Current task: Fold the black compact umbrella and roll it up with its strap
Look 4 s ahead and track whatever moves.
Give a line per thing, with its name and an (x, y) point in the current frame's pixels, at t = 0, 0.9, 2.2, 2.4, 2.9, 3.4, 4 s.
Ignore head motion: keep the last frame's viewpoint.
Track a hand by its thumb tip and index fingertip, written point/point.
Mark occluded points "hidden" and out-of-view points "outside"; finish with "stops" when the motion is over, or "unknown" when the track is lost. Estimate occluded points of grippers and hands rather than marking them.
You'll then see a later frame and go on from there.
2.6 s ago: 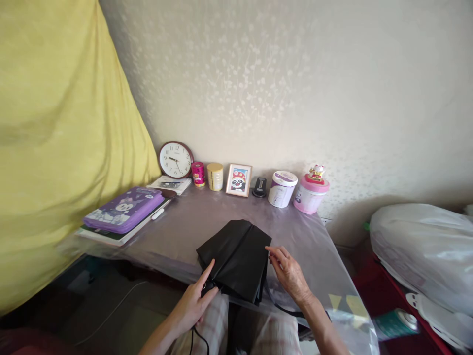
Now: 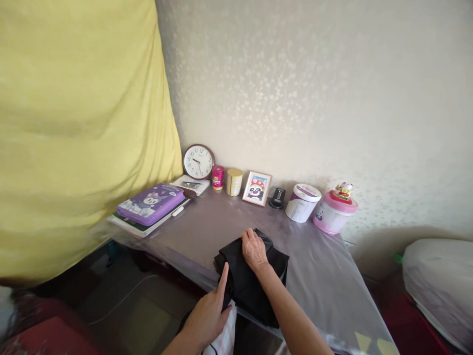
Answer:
left hand: (228, 305)/(226, 267) (230, 303)/(233, 275) (229, 300)/(228, 271) stops
right hand: (246, 239)/(242, 240) (245, 259)/(240, 257) (254, 247)/(249, 240) (260, 253)/(254, 248) (295, 276)/(290, 272) (281, 288)/(279, 287) (279, 286)/(279, 283)

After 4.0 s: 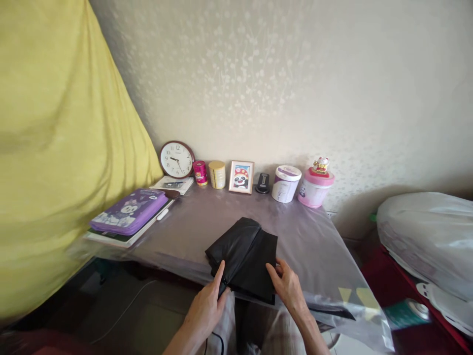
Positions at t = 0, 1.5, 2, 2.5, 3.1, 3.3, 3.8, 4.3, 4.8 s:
left hand: (226, 288)/(221, 263) (226, 288)/(223, 266) (227, 288)/(225, 262) (226, 288)/(223, 264) (226, 288)/(224, 263) (226, 288)/(224, 263) (226, 289)/(225, 272) (226, 288)/(224, 263) (225, 288)/(224, 264)
right hand: (269, 264)/(270, 261) (233, 233)/(239, 224) (230, 236)/(235, 226) (239, 249)/(231, 246) (251, 225)/(247, 221) (254, 225)/(250, 219) (215, 257)/(206, 256) (258, 229)/(253, 222) (254, 239)/(241, 233)

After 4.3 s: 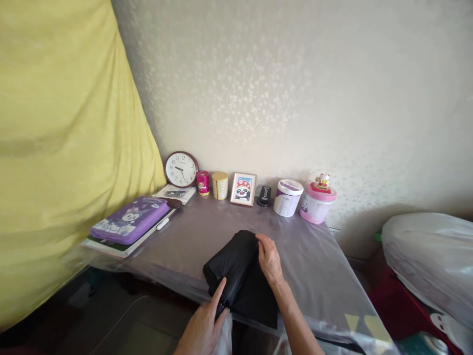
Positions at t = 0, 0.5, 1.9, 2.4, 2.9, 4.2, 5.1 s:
black compact umbrella: (237, 274) (237, 273) (235, 273) (235, 274) (237, 264) (242, 274) (244, 283)
left hand: (224, 308)/(223, 280) (223, 308)/(222, 280) (227, 304)/(220, 277) (233, 312)/(226, 280) (238, 321)/(241, 287) (240, 335)/(251, 299) (256, 353)/(259, 349)
right hand: (259, 243)/(253, 236) (254, 254)/(241, 247) (251, 258)/(251, 250) (253, 257)/(251, 251) (256, 249)/(255, 243) (253, 256)/(264, 249) (264, 262)/(260, 252)

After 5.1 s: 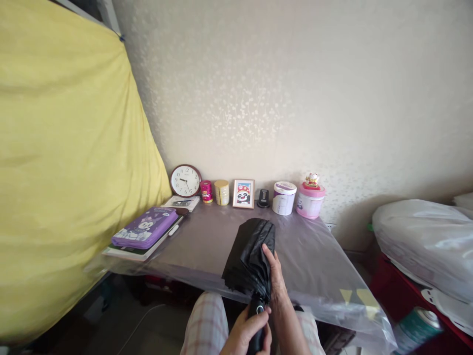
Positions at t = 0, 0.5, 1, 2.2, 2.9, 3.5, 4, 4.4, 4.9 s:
black compact umbrella: (251, 264) (253, 268) (247, 269) (248, 267) (251, 269) (256, 269) (255, 270) (257, 272) (258, 273)
left hand: (265, 308)/(268, 312) (268, 320)/(272, 324) (270, 321)/(267, 316) (270, 322)/(266, 325) (262, 331)/(247, 307) (267, 318)/(269, 323) (270, 326)/(261, 314) (268, 325)/(269, 326) (271, 332)/(265, 324)
right hand: (266, 245)/(263, 241) (266, 235)/(276, 229) (255, 248)/(267, 238) (258, 251)/(272, 238) (255, 252)/(274, 241) (264, 254)/(276, 244) (258, 257)/(273, 245) (264, 257)/(267, 249) (263, 257)/(276, 247)

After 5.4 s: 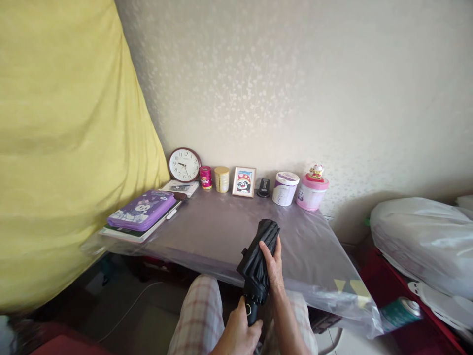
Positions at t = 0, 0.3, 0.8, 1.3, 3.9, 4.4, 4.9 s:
black compact umbrella: (259, 263) (259, 265) (259, 268) (257, 268) (253, 292) (233, 295) (227, 297)
left hand: (261, 320)/(256, 302) (251, 322)/(242, 298) (264, 321)/(261, 320) (246, 317)/(239, 300) (251, 302)/(261, 304) (236, 301)/(243, 306) (234, 302)/(235, 294)
right hand: (264, 243)/(278, 234) (262, 243)/(276, 235) (264, 244)/(271, 237) (260, 245)/(269, 240) unknown

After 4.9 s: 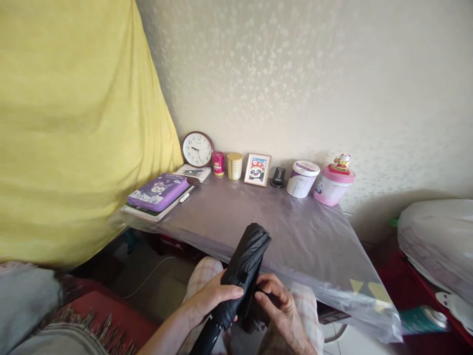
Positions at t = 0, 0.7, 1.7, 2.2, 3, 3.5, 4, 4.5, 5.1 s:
black compact umbrella: (236, 284) (233, 278) (238, 284) (239, 285) (244, 286) (250, 283) (260, 279) (254, 259) (252, 243)
left hand: (243, 290)/(244, 282) (238, 274)/(239, 294) (246, 295)/(248, 283) (246, 297)/(249, 280) (255, 296)/(254, 282) (262, 299)/(259, 283) (258, 316)/(249, 285) (256, 286)/(248, 270) (245, 265)/(237, 243)
right hand: (259, 294)/(263, 305) (267, 290)/(261, 291) (260, 280)/(251, 281) (253, 277)/(250, 274) (252, 284)/(241, 275) (274, 256)/(266, 248) (289, 233)/(285, 232) (294, 237)/(289, 236) (263, 234)/(260, 232)

